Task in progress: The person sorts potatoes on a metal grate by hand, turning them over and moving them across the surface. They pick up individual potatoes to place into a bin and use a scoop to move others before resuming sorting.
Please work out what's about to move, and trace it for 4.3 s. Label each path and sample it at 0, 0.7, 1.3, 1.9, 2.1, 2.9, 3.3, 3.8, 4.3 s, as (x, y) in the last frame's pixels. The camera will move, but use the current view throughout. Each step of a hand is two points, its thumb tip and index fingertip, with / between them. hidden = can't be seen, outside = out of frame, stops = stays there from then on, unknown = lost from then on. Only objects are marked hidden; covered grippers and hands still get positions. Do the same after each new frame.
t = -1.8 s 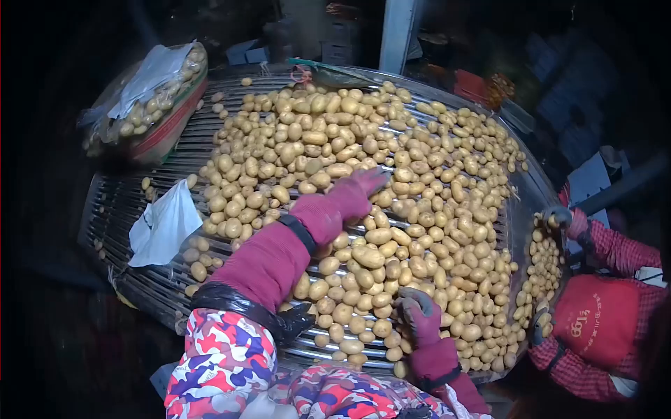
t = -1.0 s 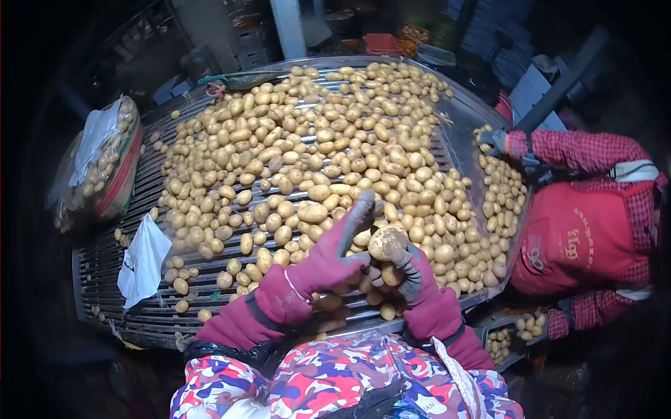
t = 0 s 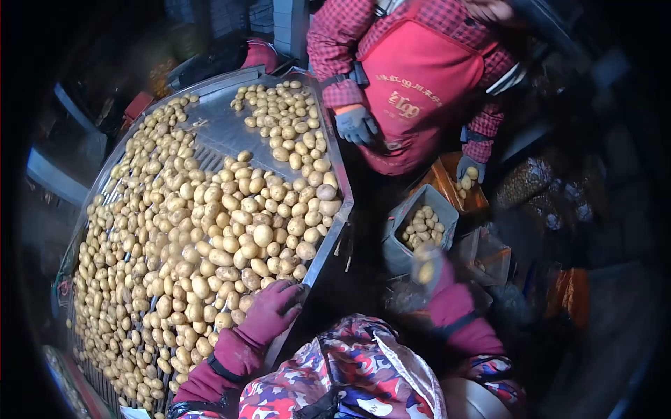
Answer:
small yellow potato: (396, 288) (486, 247) (454, 314) hidden hidden hidden hidden hidden hidden
left hand: (298, 312)/(298, 286) (297, 307)/(303, 287) (294, 306)/(300, 285) (194, 323)/(179, 306) (153, 365)/(132, 360) (139, 376)/(124, 369) outside (139, 380)/(123, 387) (178, 351)/(154, 333)
right hand: (431, 249)/(423, 249) (512, 232)/(492, 225) (447, 307)/(446, 294) (300, 246)/(292, 224) (208, 281)/(194, 260) (178, 269)/(162, 255) (173, 269)/(162, 253) (176, 270)/(160, 256) (180, 268)/(163, 254)

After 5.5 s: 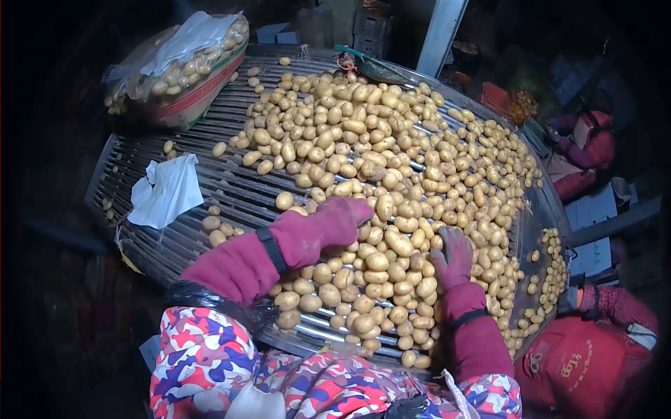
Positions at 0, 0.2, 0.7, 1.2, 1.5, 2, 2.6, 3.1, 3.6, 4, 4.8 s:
small yellow potato: hidden hidden hidden (378, 257) (397, 274) (402, 360) (437, 353) (434, 350) (427, 348) (427, 347) (442, 393)
left hand: (354, 231)/(362, 219) (344, 287)/(351, 277) (330, 280)/(333, 268) (336, 275)/(341, 259) (337, 273)/(344, 255) (396, 353)/(414, 321) (366, 306)/(390, 262) (439, 293)/(455, 288) (442, 296)/(451, 292) (441, 302)/(450, 292) (464, 309)/(472, 307)
right hand: (432, 252)/(442, 229) (432, 252)/(442, 228) (409, 314)/(411, 294) (390, 260)/(389, 249) (400, 273)/(400, 270) (413, 336)/(393, 328) (440, 334)/(435, 321) (441, 327)/(435, 322) (431, 327)/(430, 321) (436, 326)/(433, 319) (456, 381)/(439, 365)

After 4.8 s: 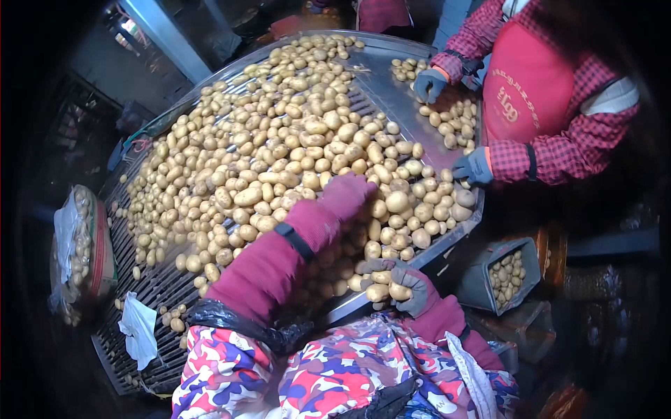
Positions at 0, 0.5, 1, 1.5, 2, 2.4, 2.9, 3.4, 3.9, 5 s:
small yellow potato: (399, 291) (404, 293) (484, 360) hidden hidden hidden hidden hidden hidden hidden
left hand: (361, 200)/(368, 191) (393, 288)/(414, 256) (359, 248)/(375, 223) (308, 208)/(311, 165) (333, 165)/(355, 136) (325, 165)/(324, 126) (311, 222)/(331, 189) (266, 234)/(265, 194) (265, 198)/(256, 155) (329, 203)/(335, 162)
right hand: (397, 270)/(370, 269) (406, 273)/(385, 269) (485, 352)/(490, 347) (431, 257)/(450, 226) (359, 176)/(353, 144) (372, 160)/(377, 131) (388, 193)/(377, 168) (313, 290)/(288, 262) (332, 129)/(331, 104) (335, 95)/(339, 89)

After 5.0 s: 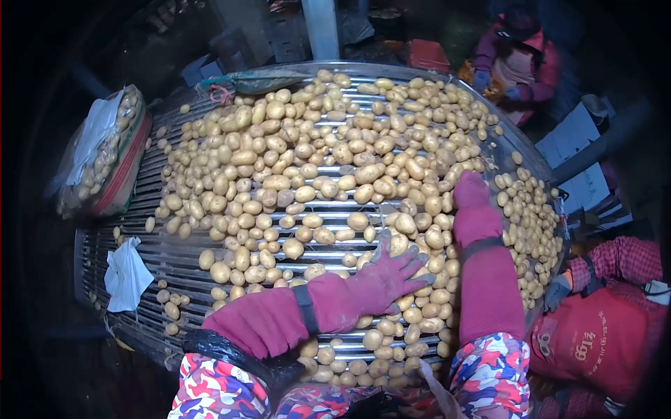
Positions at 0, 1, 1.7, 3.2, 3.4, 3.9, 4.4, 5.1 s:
small yellow potato: hidden hidden hidden hidden hidden hidden (377, 329) (414, 385)
left hand: (399, 310)/(430, 277) (291, 269)/(281, 222) (308, 390)/(331, 362) (375, 298)/(377, 290) (364, 308)/(374, 293) (363, 323)/(369, 309) (369, 331)/(384, 303) (378, 382)/(404, 349)
right hand: (457, 181)/(464, 175) (374, 285)/(367, 265) (365, 390)/(366, 362) (391, 300)/(398, 291) (378, 307)/(384, 294) (370, 320)/(378, 304) (375, 333)/(370, 313) (423, 393)/(421, 353)

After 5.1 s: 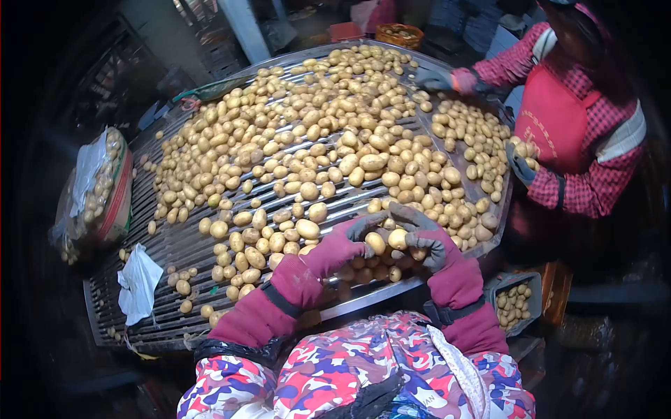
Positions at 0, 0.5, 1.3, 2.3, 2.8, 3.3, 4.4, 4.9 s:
small oval potato: (374, 243) (436, 297) hidden hidden hidden hidden hidden hidden
small yellow potato: (398, 239) (445, 312) hidden hidden hidden hidden hidden hidden
long yellow potato: (372, 162) (372, 162) (372, 162) (398, 191) (437, 210) (463, 333) hidden hidden
left hand: (368, 253)/(380, 219) (439, 283)/(457, 260) (360, 247)/(367, 231) (333, 255)/(337, 208) (332, 241)/(337, 207) (335, 239)/(334, 207) (244, 250)/(233, 229) (311, 248)/(296, 219)
right hand: (408, 238)/(392, 210) (451, 291)/(432, 279) (497, 355)/(503, 354) (415, 187)/(397, 188) (441, 224)/(433, 204) (468, 323)/(462, 321) (361, 186)/(357, 156) (352, 171)/(343, 149)

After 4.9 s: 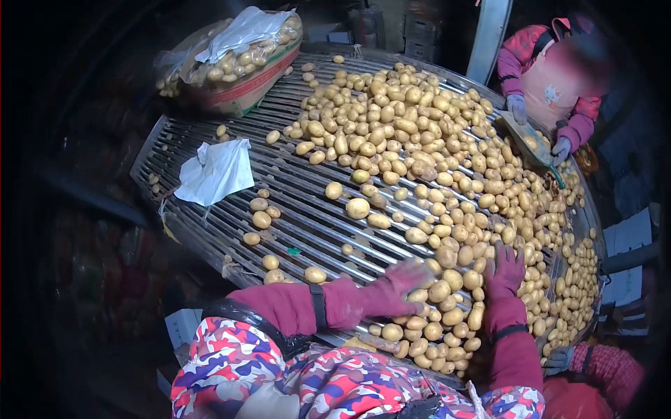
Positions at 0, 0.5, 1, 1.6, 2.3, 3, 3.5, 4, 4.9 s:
left hand: (416, 303)/(427, 272) (364, 190)/(372, 172) (389, 216)/(408, 201) (394, 238)/(409, 219) (405, 286)/(417, 275) (407, 262)/(433, 250) (402, 267)/(416, 261) (398, 255)/(408, 249) (458, 388)/(502, 375)
right hand: (489, 262)/(499, 241) (489, 264)/(500, 242) (488, 262)/(498, 241) (470, 291)/(481, 275) (446, 302)/(434, 286) (446, 310)/(437, 293) (447, 303)/(443, 288) (423, 241)/(423, 234) (477, 377)/(476, 360)

